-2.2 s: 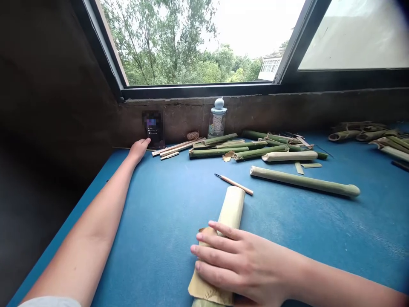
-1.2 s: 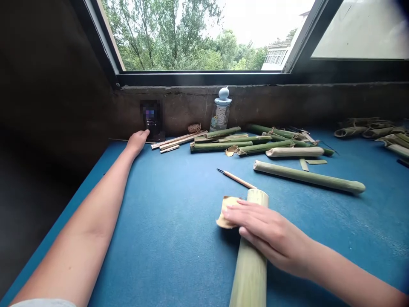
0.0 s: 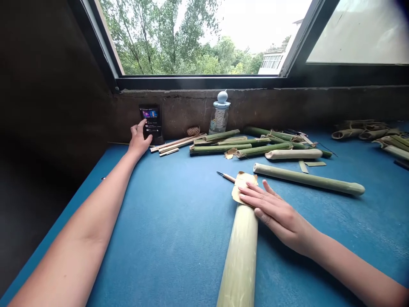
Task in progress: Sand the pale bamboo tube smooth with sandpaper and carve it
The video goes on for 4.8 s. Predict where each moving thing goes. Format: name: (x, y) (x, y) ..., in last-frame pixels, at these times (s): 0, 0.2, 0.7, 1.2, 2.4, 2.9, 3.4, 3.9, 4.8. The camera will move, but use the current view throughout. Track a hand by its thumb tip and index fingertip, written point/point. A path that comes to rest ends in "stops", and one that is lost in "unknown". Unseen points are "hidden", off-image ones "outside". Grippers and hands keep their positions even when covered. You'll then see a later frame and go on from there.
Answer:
thick pale bamboo tube: (242, 243) (239, 247) (237, 253) (244, 243) (245, 245) (241, 255) (241, 246) (246, 238) (238, 249)
tan sandpaper sheet: (245, 188) (238, 208) (233, 223) (246, 189) (244, 195) (234, 229) (231, 242) (248, 188) (232, 217)
left hand: (152, 138)/(146, 120) (156, 142)/(142, 118) (157, 139)/(146, 126) (152, 138)/(147, 128) unknown
right hand: (257, 213)/(238, 199) (254, 235)/(232, 220) (255, 241)/(232, 224) (259, 216)/(241, 203) (256, 222)/(238, 208) (256, 251)/(233, 236) (256, 259)/(232, 240) (259, 220)/(240, 206) (254, 248)/(230, 236)

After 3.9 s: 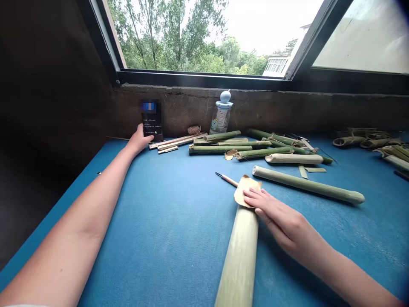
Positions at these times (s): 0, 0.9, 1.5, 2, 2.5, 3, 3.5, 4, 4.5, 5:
thick pale bamboo tube: (241, 243) (233, 254) (229, 258) (230, 256) (237, 250) (235, 256) (233, 258) (237, 258) (243, 252) (241, 258)
tan sandpaper sheet: (247, 192) (228, 220) (220, 243) (233, 213) (243, 196) (238, 208) (232, 218) (235, 219) (245, 199) (233, 224)
left hand: (154, 137)/(148, 124) (155, 137)/(149, 117) (151, 134)/(152, 126) (146, 131)/(150, 120) (151, 129)/(139, 115) (151, 132)/(146, 125) (151, 132)/(143, 121) (153, 135)/(149, 117) (154, 132)/(142, 113) (153, 133)/(144, 113)
right hand: (256, 225)/(237, 209) (249, 253)/(225, 240) (245, 271)/(220, 254) (248, 242)/(228, 231) (252, 225)/(234, 217) (253, 237)/(233, 228) (251, 243)/(230, 230) (254, 243)/(232, 232) (258, 236)/(238, 225) (254, 241)/(233, 226)

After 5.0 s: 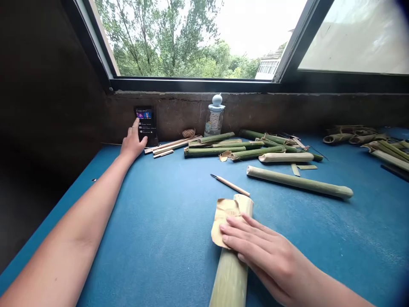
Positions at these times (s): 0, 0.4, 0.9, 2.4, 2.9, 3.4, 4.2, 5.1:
thick pale bamboo tube: (234, 256) (239, 250) (239, 250) (235, 255) (238, 251) (239, 249) (238, 251) (238, 259)
tan sandpaper sheet: (226, 223) (223, 254) (235, 208) (234, 217) (240, 197) (243, 195) (237, 199) (227, 220)
left hand: (147, 138)/(137, 119) (144, 138)/(142, 121) (147, 138)/(143, 122) (147, 137)/(132, 121) (146, 142)/(141, 135) (143, 135)/(142, 141) (146, 137)/(144, 138) (144, 137)/(144, 138)
right hand: (246, 238)/(226, 225) (252, 272)/(226, 258) (254, 233)/(233, 222) (257, 235)/(234, 226) (255, 231)/(236, 224) (256, 215)/(238, 206) (250, 230)/(230, 221) (251, 247)/(230, 238)

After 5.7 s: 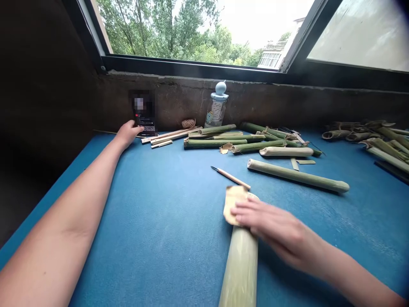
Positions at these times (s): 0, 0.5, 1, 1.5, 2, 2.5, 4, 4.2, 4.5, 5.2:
thick pale bamboo tube: (243, 250) (246, 247) (246, 252) (248, 251) (251, 254) (252, 250) (252, 247) (248, 268) (257, 288) (264, 289)
tan sandpaper sheet: (236, 205) (238, 198) (227, 245) (238, 204) (237, 220) (232, 245) (252, 187) (269, 205) (295, 152) (267, 151)
left hand: (143, 129)/(141, 129) (142, 127)/(140, 130) (139, 123)/(141, 128) (142, 130)/(141, 128) (143, 131)/(142, 128) (140, 125)/(140, 129) (142, 133)/(140, 126) (135, 127)/(134, 119) (155, 123)/(162, 123) unknown
right hand: (256, 237)/(235, 229) (256, 230)/(235, 221) (257, 256)/(232, 247) (256, 245)/(233, 235) (262, 253)/(235, 242) (261, 277)/(234, 259) (258, 209)/(243, 199) (255, 240)/(235, 231) (278, 188)/(266, 173) (273, 144)/(277, 139)

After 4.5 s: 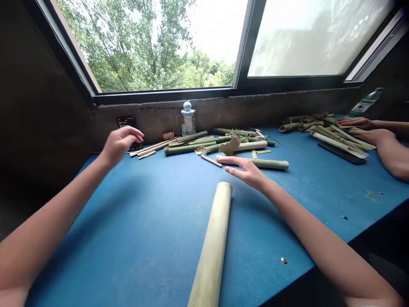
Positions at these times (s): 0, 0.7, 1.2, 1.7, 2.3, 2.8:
thick pale bamboo tube: (214, 239) (219, 239) (198, 233) (190, 226) (180, 232) (182, 232)
tan sandpaper sheet: (230, 145) (230, 149) (211, 162) (198, 183) (182, 186) (189, 179)
left hand: (135, 140)/(141, 139) outside outside outside/(183, 283) (162, 283)/(176, 252) (161, 286)/(176, 253)
right hand: (225, 171)/(217, 163) (232, 143)/(235, 138) (222, 158)/(211, 138) (210, 185)/(199, 184) (188, 199)/(180, 198) (195, 195)/(185, 196)

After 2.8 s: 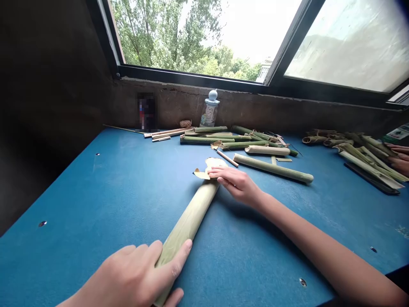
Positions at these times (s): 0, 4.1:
thick pale bamboo tube: (189, 223) (171, 255)
tan sandpaper sheet: (210, 170) (187, 222)
long light-green bamboo tube: (273, 169) (276, 198)
left hand: (169, 278)/(189, 246) (276, 203)/(273, 196)
right hand: (215, 188)/(204, 187) (207, 245)/(189, 225)

